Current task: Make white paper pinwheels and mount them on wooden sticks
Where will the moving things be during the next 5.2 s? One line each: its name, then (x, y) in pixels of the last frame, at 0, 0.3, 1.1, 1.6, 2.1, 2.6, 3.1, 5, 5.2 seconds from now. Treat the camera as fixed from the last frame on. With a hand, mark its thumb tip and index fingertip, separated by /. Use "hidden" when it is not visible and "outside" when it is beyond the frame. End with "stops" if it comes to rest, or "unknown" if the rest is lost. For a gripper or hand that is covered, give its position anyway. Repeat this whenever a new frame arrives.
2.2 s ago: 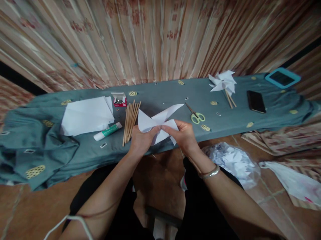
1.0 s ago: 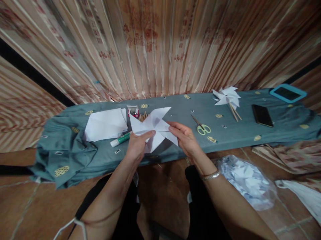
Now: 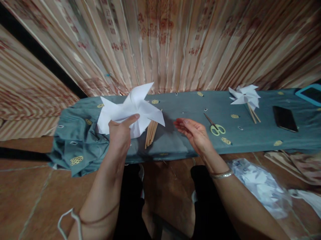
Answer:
white paper pinwheel: (133, 112) (114, 109) (127, 115) (148, 125) (129, 114) (107, 108) (109, 109) (186, 127) (184, 127)
left hand: (139, 113)/(130, 104) (122, 112)/(110, 103) (131, 119)/(124, 112) (151, 128)/(145, 123) (135, 117)/(129, 113) (113, 110)/(106, 110) (112, 110)/(106, 106) (190, 131)/(184, 129) (188, 131)/(181, 126)
right hand: (183, 121)/(178, 121) (168, 124)/(167, 123) (154, 117)/(152, 120) (149, 129)/(151, 127) (158, 121)/(157, 124) (147, 120)/(146, 122) (143, 123)/(140, 123) (192, 132)/(191, 133) (191, 133)/(189, 132)

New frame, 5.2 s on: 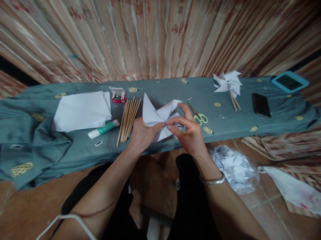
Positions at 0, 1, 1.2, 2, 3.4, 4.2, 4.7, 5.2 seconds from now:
left hand: (165, 123)/(157, 118) (167, 126)/(162, 125) (167, 126)/(162, 125) (167, 126)/(161, 123) (164, 125)/(160, 119) (164, 125)/(160, 121) stops
right hand: (168, 126)/(167, 125) (169, 129)/(169, 126) (168, 129)/(169, 126) (169, 129)/(169, 126) (165, 126)/(166, 125) (165, 126)/(175, 115) (165, 128)/(167, 125) (165, 129)/(165, 125)

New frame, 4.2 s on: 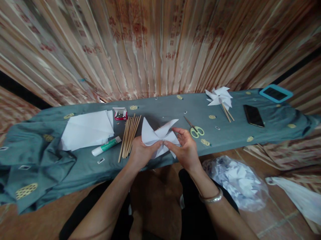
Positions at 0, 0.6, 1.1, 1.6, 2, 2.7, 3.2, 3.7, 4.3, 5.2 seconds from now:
right hand: (164, 142)/(173, 131) (164, 144)/(166, 141) (164, 145)/(164, 141) (164, 145)/(164, 141) (163, 146)/(163, 141) (161, 146)/(164, 143) (162, 147)/(165, 143) (162, 146)/(164, 142) (163, 144)/(164, 141) (162, 146)/(163, 144)

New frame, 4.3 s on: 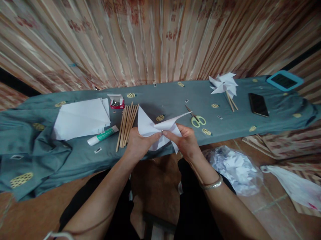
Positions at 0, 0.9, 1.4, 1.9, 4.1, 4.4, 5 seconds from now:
white paper pinwheel: (161, 130) (160, 131) (166, 133) (160, 140) (161, 131) (154, 121) (154, 125)
wooden stick: hidden hidden hidden hidden (152, 124) (153, 114) (153, 116)
left hand: (161, 134)/(157, 130) (161, 136)/(158, 132) (152, 131)/(151, 123) unknown
right hand: (162, 133)/(162, 130) (161, 135)/(161, 133) (173, 134)/(172, 132) (169, 140)/(165, 138) (170, 129)/(164, 127) (165, 118)/(157, 116) (161, 116)/(153, 113)

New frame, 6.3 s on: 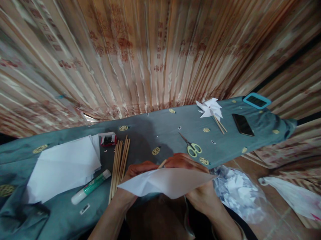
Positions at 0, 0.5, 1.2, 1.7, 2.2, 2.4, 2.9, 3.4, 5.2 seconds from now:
white paper pinwheel: (164, 181) (165, 181) (164, 181) (165, 180) (164, 182) (164, 182) (166, 178) (170, 177) (172, 182)
wooden stick: (161, 166) (162, 165) (163, 165) (163, 165) (163, 167) (160, 165) (163, 162) (167, 161) (167, 166)
left hand: (158, 173)/(160, 175) (159, 172)/(158, 177) (160, 173)/(155, 182) (160, 174)/(158, 179) (159, 175)/(160, 176) (160, 171)/(160, 173) (159, 172)/(157, 170) (162, 173)/(160, 174) (163, 175)/(166, 173)

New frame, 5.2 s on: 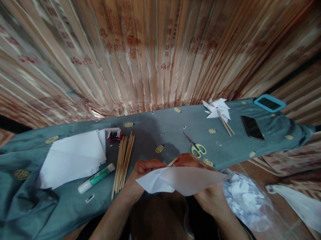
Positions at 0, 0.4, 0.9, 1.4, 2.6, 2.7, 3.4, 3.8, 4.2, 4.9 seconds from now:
white paper pinwheel: (175, 180) (175, 180) (174, 180) (175, 180) (172, 169) (171, 170) (170, 167) (170, 167) (171, 167) (173, 168)
wooden stick: (171, 164) (171, 164) (170, 164) (171, 164) (155, 200) (155, 199) (158, 195) (158, 195) (161, 197) (162, 208)
left hand: (166, 172)/(169, 171) (166, 172)/(169, 171) (165, 170)/(169, 169) (166, 171)/(169, 170) (171, 176)/(169, 174) (171, 178)/(169, 174) (170, 176)/(167, 174) (170, 175)/(167, 173) (171, 176)/(169, 179) (176, 182)/(171, 199)

